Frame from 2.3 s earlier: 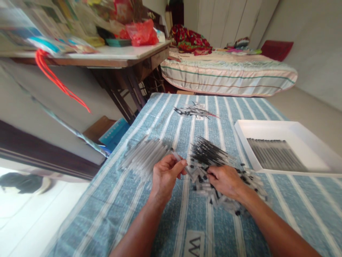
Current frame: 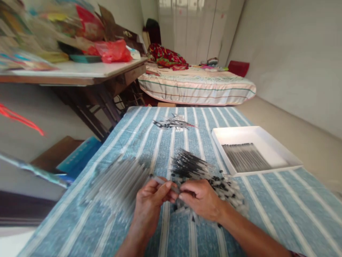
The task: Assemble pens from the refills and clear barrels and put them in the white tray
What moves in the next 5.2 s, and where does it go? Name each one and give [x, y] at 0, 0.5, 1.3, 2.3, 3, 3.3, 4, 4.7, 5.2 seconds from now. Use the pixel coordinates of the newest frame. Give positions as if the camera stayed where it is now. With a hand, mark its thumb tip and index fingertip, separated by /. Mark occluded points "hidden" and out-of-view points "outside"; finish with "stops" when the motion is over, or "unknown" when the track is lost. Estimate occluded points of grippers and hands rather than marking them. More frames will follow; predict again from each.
clear pen with black end plug: [166, 184] [237, 147] [239, 156] hidden hidden hidden hidden hidden hidden
translucent pen cap: [180, 191] [245, 155] hidden hidden hidden hidden hidden hidden hidden
left hand: [173, 183]/[172, 186] [177, 184]/[176, 186] [177, 186]/[176, 187] [162, 187]/[164, 190] [153, 194]/[152, 193] [152, 196]/[149, 197] [159, 196]/[160, 200] [164, 192]/[169, 190] [164, 189]/[170, 187]
right hand: [182, 194]/[183, 204] [241, 152]/[240, 155] [240, 158]/[241, 164] [193, 181]/[195, 187] [185, 192]/[190, 197] [186, 192]/[190, 198] [191, 182]/[193, 188] [195, 181]/[195, 185] [200, 176]/[199, 181]

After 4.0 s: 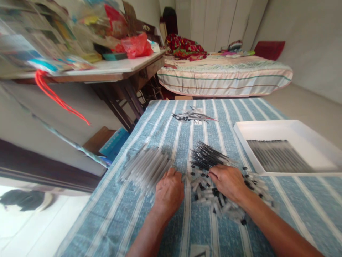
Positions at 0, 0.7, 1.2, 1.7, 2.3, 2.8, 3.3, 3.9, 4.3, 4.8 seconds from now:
clear pen barrel: hidden [186, 173] [185, 174] [191, 183] [190, 174] [190, 174] [195, 181] [200, 185] [201, 188] [201, 191]
black ink refill: hidden [205, 169] [204, 168] [204, 176] hidden hidden hidden hidden hidden hidden
small black end plug: hidden hidden hidden hidden hidden hidden [205, 175] [208, 177] [208, 181] [206, 186]
left hand: [179, 182]/[180, 186] [184, 179]/[189, 178] [185, 177]/[190, 175] [191, 186]/[198, 189] [193, 179]/[193, 175] [193, 179]/[193, 167] [198, 186]/[201, 175] [204, 193]/[205, 186] [205, 195]/[209, 192] [203, 198]/[209, 198]
right hand: [211, 174]/[212, 179] [214, 173]/[214, 176] [220, 168]/[219, 174] [221, 172]/[217, 175] [207, 180]/[207, 181] [210, 180]/[210, 183] [209, 179]/[207, 179] [212, 184]/[212, 180] [210, 187]/[209, 183] [208, 192]/[207, 191]

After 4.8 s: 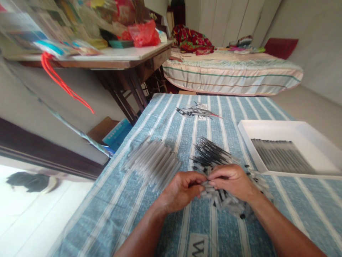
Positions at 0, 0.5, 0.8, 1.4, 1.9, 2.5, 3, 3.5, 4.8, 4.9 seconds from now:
clear pen barrel: [203, 183] [204, 183] [203, 183] [203, 183] [203, 182] [203, 183] [203, 183] [202, 178] [190, 161] [189, 160]
small black end plug: [208, 179] [209, 179] [207, 179] [207, 179] [206, 178] [207, 178] [207, 179] [207, 171] [191, 154] [189, 153]
left hand: [204, 190]/[210, 191] [202, 190]/[209, 189] [200, 189]/[208, 192] [200, 190]/[207, 191] [200, 188]/[206, 191] [201, 189]/[208, 191] [200, 189]/[207, 190] [204, 183]/[208, 182] [192, 167]/[188, 173] [191, 166]/[187, 172]
right hand: [210, 184]/[208, 184] [210, 184]/[208, 182] [209, 182]/[210, 186] [208, 181]/[213, 189] [208, 179]/[213, 187] [208, 179]/[214, 188] [207, 180]/[212, 186] [209, 173]/[218, 185] [212, 172]/[212, 176] [211, 174]/[211, 177]

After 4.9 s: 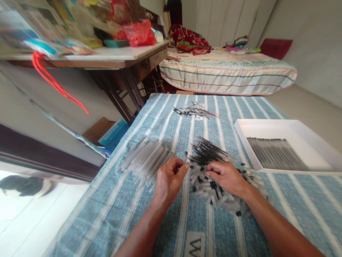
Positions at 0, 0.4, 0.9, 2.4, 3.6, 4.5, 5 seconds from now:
clear pen barrel: [185, 160] [182, 168] [180, 165] [181, 164] [186, 164] [255, 146] [254, 145]
small black end plug: [186, 153] [177, 151] [171, 151] [164, 155] [169, 157] hidden hidden
left hand: [188, 165]/[184, 171] [185, 162]/[182, 164] [183, 161]/[181, 164] [182, 160]/[179, 162] [185, 161]/[181, 163] [188, 165]/[184, 161] unknown
right hand: [208, 173]/[208, 176] [208, 173]/[207, 175] [206, 179]/[208, 180] [204, 178]/[204, 182] [203, 176]/[203, 181] [258, 149]/[257, 152] [257, 150]/[255, 155]

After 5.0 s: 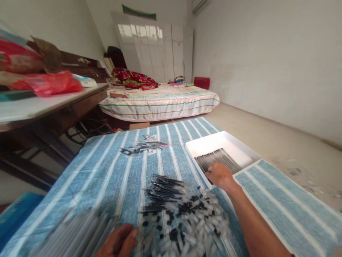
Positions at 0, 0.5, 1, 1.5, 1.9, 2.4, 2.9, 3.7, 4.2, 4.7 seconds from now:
clear pen barrel: hidden hidden hidden hidden hidden [127, 244] [126, 244] [126, 248] [140, 250] [131, 241]
black ink refill: hidden hidden hidden hidden hidden hidden [157, 215] [157, 215] [154, 229] hidden
right hand: [209, 173]/[210, 178] [208, 173]/[211, 181] [209, 177]/[214, 183] [196, 180]/[202, 186] [172, 216]/[176, 223] [172, 218]/[175, 220] [172, 214]/[170, 215] [177, 202]/[174, 204] [166, 218]/[163, 220] [173, 228]/[176, 230]

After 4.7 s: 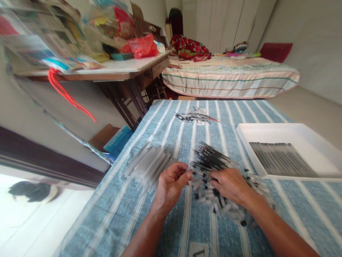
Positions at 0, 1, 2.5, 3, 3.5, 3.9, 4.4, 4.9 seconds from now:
clear pen barrel: [189, 170] [200, 179] [202, 184] [201, 187] [202, 187] [202, 189] [203, 188] [202, 186]
small black end plug: hidden [206, 173] [206, 180] [206, 181] stops
left hand: [191, 173]/[189, 171] [203, 186]/[207, 180] [204, 192]/[208, 190] [203, 194]/[207, 193] [204, 194]/[204, 191] [204, 196]/[203, 193] [201, 195]/[203, 194] [202, 189]/[206, 194]
right hand: [213, 180]/[214, 183] [209, 174]/[205, 173] [209, 183]/[206, 183] [206, 181]/[215, 194] [205, 183]/[207, 187] [204, 183]/[213, 193] stops

